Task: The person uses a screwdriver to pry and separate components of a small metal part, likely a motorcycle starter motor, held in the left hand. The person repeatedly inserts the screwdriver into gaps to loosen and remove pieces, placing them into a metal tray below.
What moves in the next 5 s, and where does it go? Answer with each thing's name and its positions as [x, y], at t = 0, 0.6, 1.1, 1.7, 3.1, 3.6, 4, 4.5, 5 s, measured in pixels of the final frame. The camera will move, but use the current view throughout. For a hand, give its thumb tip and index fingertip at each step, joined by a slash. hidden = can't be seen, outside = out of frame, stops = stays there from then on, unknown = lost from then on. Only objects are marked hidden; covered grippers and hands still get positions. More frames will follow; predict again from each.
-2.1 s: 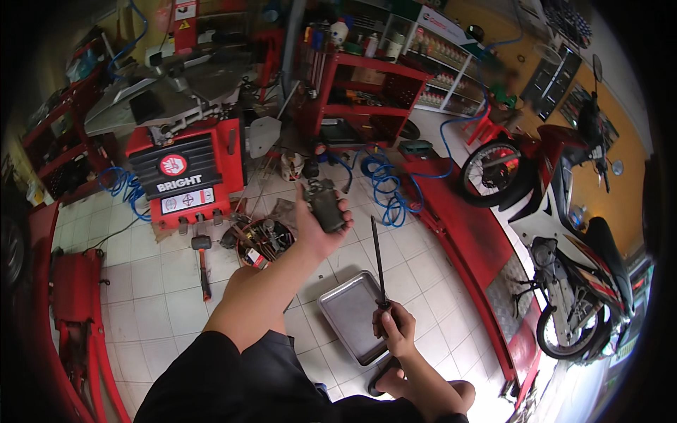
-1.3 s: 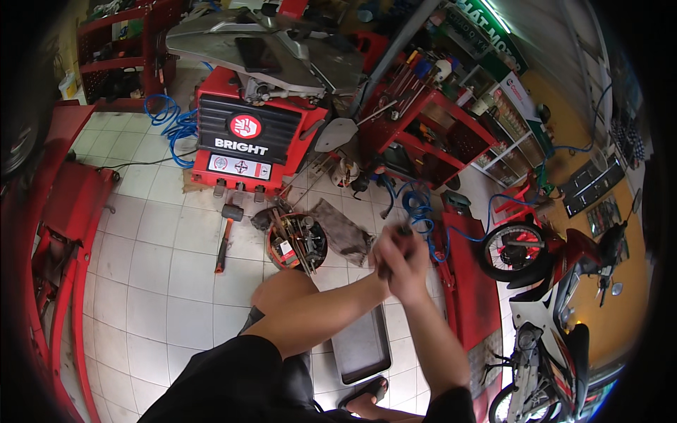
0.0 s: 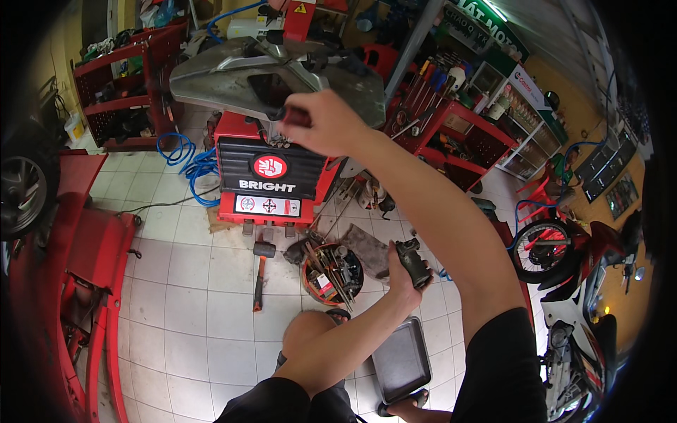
dark metal starter motor: [414, 262] [417, 263] [422, 264] [438, 311] [435, 325] [437, 312] [439, 318] [443, 315] [428, 308]
long screwdriver with red handle: [294, 115] [337, 68] [459, 203] [458, 341] [458, 350] [455, 352] [456, 353] [457, 348] [453, 345]
left hand: [389, 241]/[415, 253] [393, 243]/[421, 257] [398, 244]/[426, 256] [435, 288]/[444, 310] [437, 303]/[440, 326] [437, 289]/[443, 312] [440, 294]/[447, 317] [444, 291]/[448, 316] [435, 289]/[439, 305]
right hand: [281, 130]/[292, 121] [325, 88]/[326, 107] [453, 200]/[435, 210] [448, 351]/[446, 354] [452, 362]/[445, 364] [449, 366]/[439, 367] [452, 364]/[441, 366] [455, 361]/[442, 365] [457, 353]/[437, 355]

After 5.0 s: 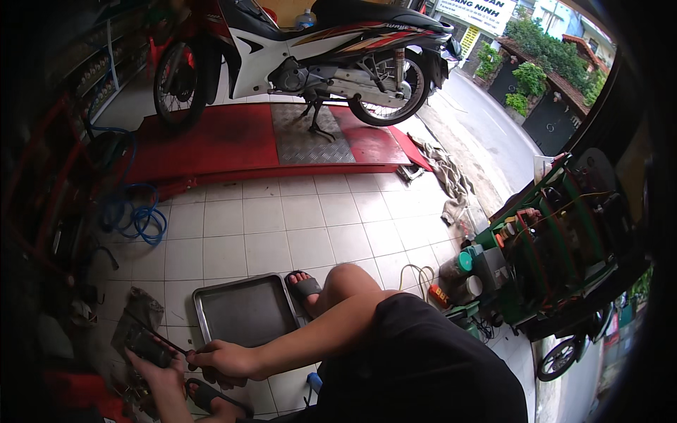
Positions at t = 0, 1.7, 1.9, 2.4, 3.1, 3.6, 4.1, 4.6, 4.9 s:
dark metal starter motor: [149, 348] [150, 346] [149, 347] [156, 343] [143, 337] [120, 338] [134, 341] [144, 331] [141, 333]
long screwdriver with red handle: [180, 350] [180, 349] [180, 346] [181, 342] [182, 328] [172, 344] [158, 317] [185, 283] [169, 319]
left hand: [126, 340]/[145, 332] [125, 339]/[146, 334] [125, 339]/[147, 333] [131, 341]/[153, 333] [117, 334]/[143, 327] [94, 334]/[118, 324] [105, 331]/[134, 326] [111, 320]/[142, 315] [111, 323]/[144, 319]
right hand: [189, 352]/[196, 367] [183, 353]/[189, 361] [183, 353]/[188, 362] [191, 349]/[196, 358] [195, 335]/[199, 346] [199, 359]/[199, 356] [198, 347]/[187, 328] [186, 307]/[185, 304] [183, 340]/[194, 342]

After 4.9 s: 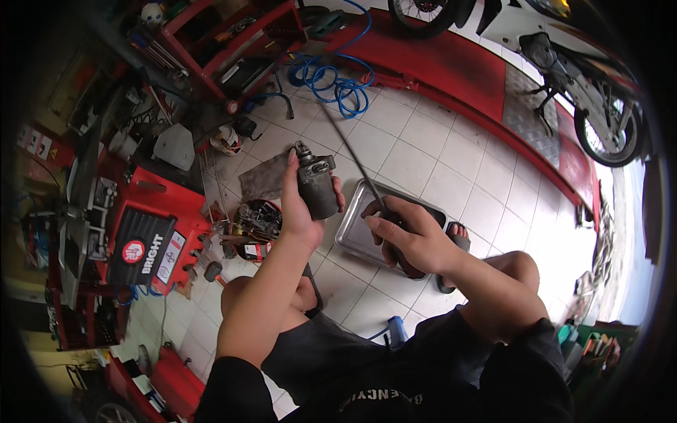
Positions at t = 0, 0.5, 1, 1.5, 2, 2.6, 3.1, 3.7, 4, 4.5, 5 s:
dark metal starter motor: [316, 184] [303, 187] [307, 182] [310, 181] [321, 184] [312, 185] [312, 183] [306, 183] [307, 187] [296, 180] [297, 176]
long screwdriver with red handle: [371, 190] [364, 192] [369, 199] [367, 197] [367, 202] [355, 209] [351, 209] [359, 191] [367, 193] [361, 215] [375, 208]
left hand: [288, 155]/[330, 173] [268, 158]/[317, 173] [271, 155]/[320, 168] [276, 155]/[324, 166] [288, 154]/[332, 171] [277, 159]/[320, 170] [283, 159]/[323, 173] [278, 161]/[319, 175] [278, 160]/[319, 173] [265, 154]/[309, 166] [266, 150]/[302, 161]
right hand: [373, 219]/[374, 228] [380, 217]/[375, 230] [376, 227]/[367, 222] [379, 231]/[369, 223] [377, 237]/[368, 226] [369, 245]/[364, 236] [366, 242]/[365, 239] [373, 230]/[366, 231] [371, 225]/[362, 237] [383, 243]/[379, 232] [407, 231]/[405, 219]

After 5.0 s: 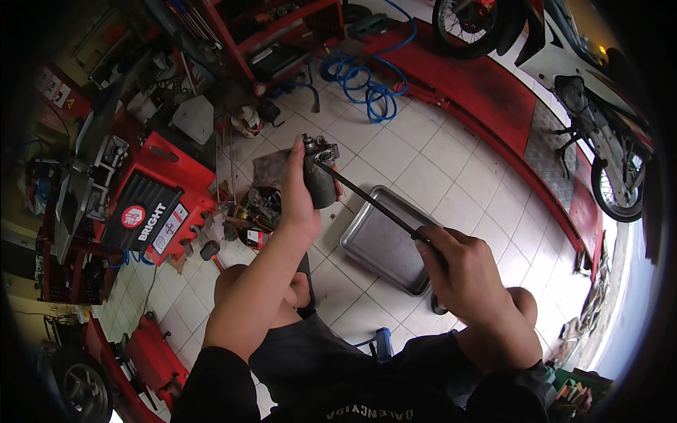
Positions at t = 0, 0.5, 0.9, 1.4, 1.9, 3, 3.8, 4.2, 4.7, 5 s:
dark metal starter motor: [319, 173] [320, 173] [310, 162] [326, 172] [329, 170] [329, 167] [389, 179] [376, 202] [323, 187] [323, 188]
long screwdriver with red handle: [397, 220] [404, 222] [406, 229] [396, 235] [406, 226] [404, 195] [437, 196] [415, 211] [380, 229] [377, 240]
left hand: [293, 140]/[327, 158] [298, 141]/[324, 161] [316, 155]/[314, 168] [339, 167]/[328, 177] [340, 156]/[334, 171] [291, 141]/[343, 155] [334, 160]/[383, 164] [356, 166]/[376, 174] [299, 147]/[325, 157] [300, 146]/[328, 156]
right hand: [425, 249]/[424, 236] [431, 251]/[430, 238] [431, 256]/[427, 246] [416, 263]/[413, 253] [424, 251]/[427, 242] [408, 234]/[410, 216] [397, 212]/[405, 195] [379, 231]/[395, 222] [389, 249]/[382, 261] [386, 255]/[381, 274]

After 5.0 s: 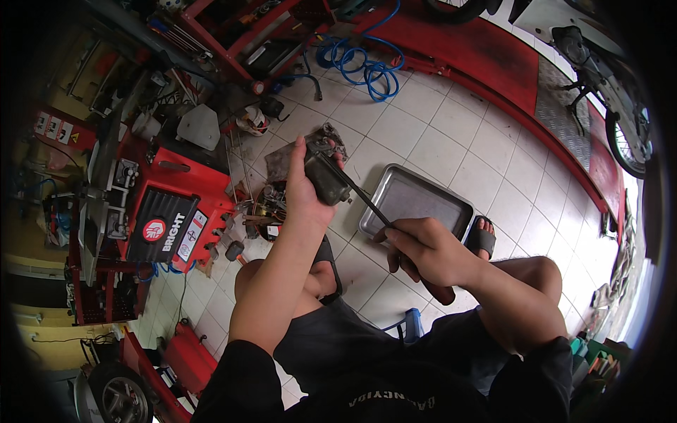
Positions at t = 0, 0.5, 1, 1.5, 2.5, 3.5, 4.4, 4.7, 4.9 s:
dark metal starter motor: [325, 174] [329, 174] [332, 180] [336, 177] [356, 188] [363, 192] [364, 194] [359, 191] [357, 194]
long screwdriver with red handle: [383, 220] [385, 221] [391, 202] [375, 236] [386, 247] [389, 254] [381, 261] [399, 260] [395, 260]
left hand: [295, 137]/[325, 142] [300, 137]/[328, 143] [311, 146]/[312, 153] [333, 137]/[336, 144] [362, 149]/[361, 158] [365, 154]/[367, 166] [368, 156]/[373, 171] [358, 151]/[367, 167] [355, 151]/[367, 167]
right hand: [393, 234]/[392, 254] [393, 234]/[394, 255] [404, 222]/[409, 219] [373, 249]/[377, 256] [380, 257]/[373, 256] [368, 254]/[380, 259] [374, 254]/[364, 266] [372, 251]/[386, 258] [376, 241]/[379, 258]

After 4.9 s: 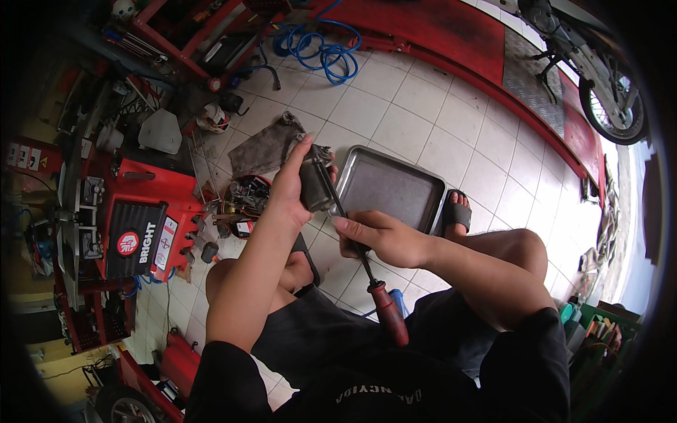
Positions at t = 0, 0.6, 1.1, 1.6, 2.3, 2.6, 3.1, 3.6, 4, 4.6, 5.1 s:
dark metal starter motor: [314, 181] [329, 181] [332, 162] [319, 173] [316, 166] [319, 168] [321, 167] [321, 166] [322, 160] [259, 152] [291, 168]
long screwdriver with red handle: [359, 246] [364, 245] [399, 220] [399, 213] [373, 226] [377, 229] [374, 229] [375, 228] [371, 224] [364, 239] [354, 233]
small dark screw: hidden hidden [396, 136] [371, 217] [371, 217] [371, 217] [371, 217] [371, 217] [371, 217] hidden hidden
left hand: [308, 137]/[322, 152] [334, 143]/[331, 150] [336, 124]/[331, 131] [301, 131]/[327, 143] [284, 143]/[305, 140] [291, 142]/[301, 139] [292, 140]/[302, 138] [291, 140]/[305, 138] [289, 136]/[303, 132] [158, 149]/[231, 81] [258, 135]/[292, 142]
right hand: [335, 228]/[343, 245] [353, 258]/[355, 254] [387, 220]/[386, 218] [381, 204]/[384, 217] [385, 243]/[391, 257] [386, 244]/[397, 256] [384, 244]/[394, 252] [383, 245]/[395, 250] [378, 243]/[386, 246] [381, 260]/[372, 261] [361, 235]/[353, 261]

